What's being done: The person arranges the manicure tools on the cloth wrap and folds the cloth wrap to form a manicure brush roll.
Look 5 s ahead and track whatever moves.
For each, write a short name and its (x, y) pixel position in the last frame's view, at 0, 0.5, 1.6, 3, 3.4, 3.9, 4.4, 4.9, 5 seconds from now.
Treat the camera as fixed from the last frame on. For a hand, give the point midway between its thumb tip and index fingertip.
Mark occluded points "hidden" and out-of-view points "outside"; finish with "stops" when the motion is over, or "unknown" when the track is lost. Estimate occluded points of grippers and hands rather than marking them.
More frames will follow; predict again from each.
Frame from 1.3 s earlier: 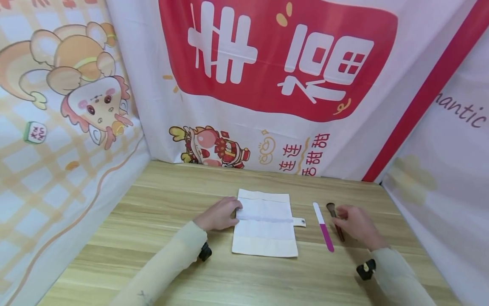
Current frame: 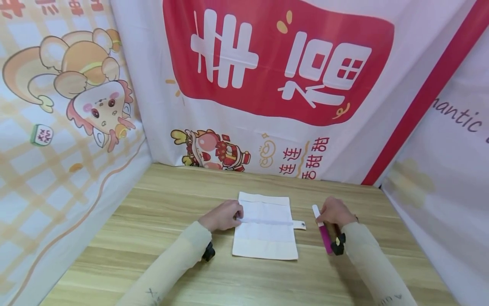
pink and white nail file: (322, 227) (316, 222) (258, 194) (248, 208) (247, 211) (246, 216) (245, 219) (245, 222) (244, 224)
left hand: (238, 220) (237, 220) (237, 220) (235, 222) (235, 238) stops
right hand: (315, 221) (310, 213) (254, 185) (246, 200) (247, 203) (245, 208) (244, 213) stops

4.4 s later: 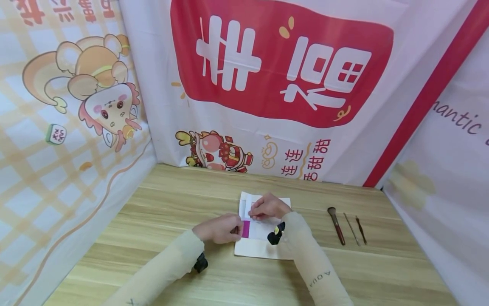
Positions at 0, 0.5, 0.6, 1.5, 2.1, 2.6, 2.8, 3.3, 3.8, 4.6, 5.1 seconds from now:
pink and white nail file: (248, 218) (248, 221) (246, 223) (246, 230) stops
brush with dark red handle: (336, 225) (336, 225) (336, 225) (336, 225) (336, 225) (336, 224) (335, 223) (310, 209) (268, 201) (258, 202) (259, 211)
left hand: (236, 236) (236, 236) (236, 236) (249, 220) stops
right hand: (246, 212) (246, 216) (247, 216) (315, 207) (335, 217) (331, 221) (330, 220) (303, 206) (263, 197) (254, 198) (257, 207)

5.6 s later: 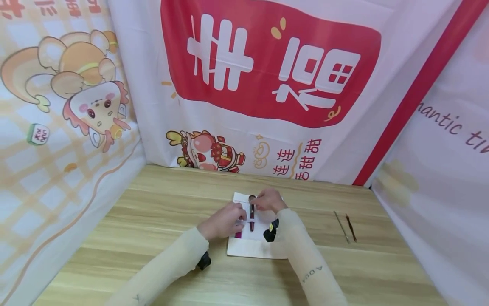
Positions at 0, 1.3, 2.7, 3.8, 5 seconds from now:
brush with dark red handle: (252, 213) (252, 219) (253, 231) stops
left hand: (242, 224) (244, 238) (247, 233) (254, 221) (255, 221)
right hand: (249, 203) (248, 207) (261, 211) (338, 218) (333, 214)

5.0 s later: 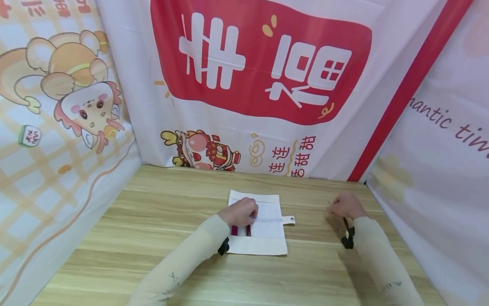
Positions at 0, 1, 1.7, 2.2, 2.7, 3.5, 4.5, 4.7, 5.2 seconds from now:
thin metal cuticle pusher: (335, 216) (266, 204) (257, 205) (257, 209) (256, 217) (255, 218) (256, 230) stops
right hand: (328, 211) (261, 194) (255, 196) (255, 204) (253, 210) (254, 209) (287, 198) (309, 200) (343, 208)

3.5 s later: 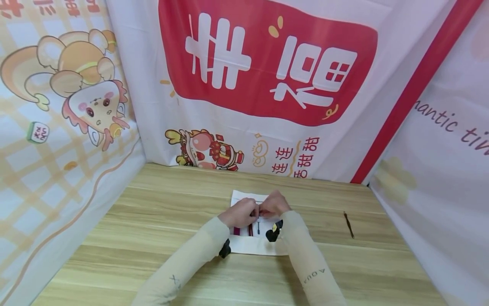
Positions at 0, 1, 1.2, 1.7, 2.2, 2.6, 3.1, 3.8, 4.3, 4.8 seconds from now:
thin metal cuticle pusher: (258, 218) (260, 230) stops
slim dark manicure tool: (348, 224) (348, 224) (348, 224) (348, 224) (350, 225) (349, 224) (336, 220) (293, 205) (272, 202) (267, 205)
right hand: (257, 209) (290, 199) (312, 201) (346, 210) (346, 220) (345, 221) (329, 216) (285, 200) (267, 197) (263, 200)

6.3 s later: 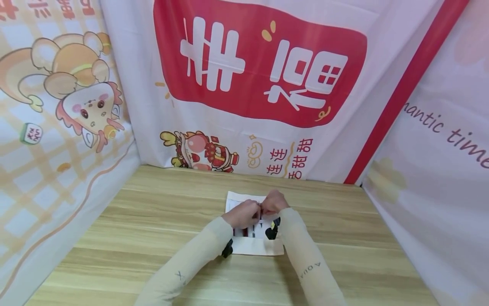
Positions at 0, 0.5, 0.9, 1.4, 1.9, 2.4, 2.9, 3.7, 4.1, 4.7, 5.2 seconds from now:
pink and white nail file: (234, 233) (234, 233) (234, 233) (234, 233) (234, 233) (233, 222) (234, 223) (248, 240) (261, 246) stops
brush with dark red handle: (245, 232) (245, 232) (245, 232) (245, 232) (245, 232) (246, 219) (247, 221) (255, 229) (261, 232) stops
thin metal cuticle pusher: (254, 230) (254, 230) (254, 230) (254, 230) (254, 230) (255, 220) (255, 221) (257, 222) (260, 224) stops
left hand: (255, 219) (255, 219) (255, 219) (247, 210) (233, 203) (234, 205) (231, 207) (216, 242) (223, 268) (227, 243) (224, 249)
right hand: (259, 207) (258, 211) (258, 213) (266, 208) (278, 219) (263, 255) (268, 260) (283, 233) (280, 220) (291, 228) (285, 252)

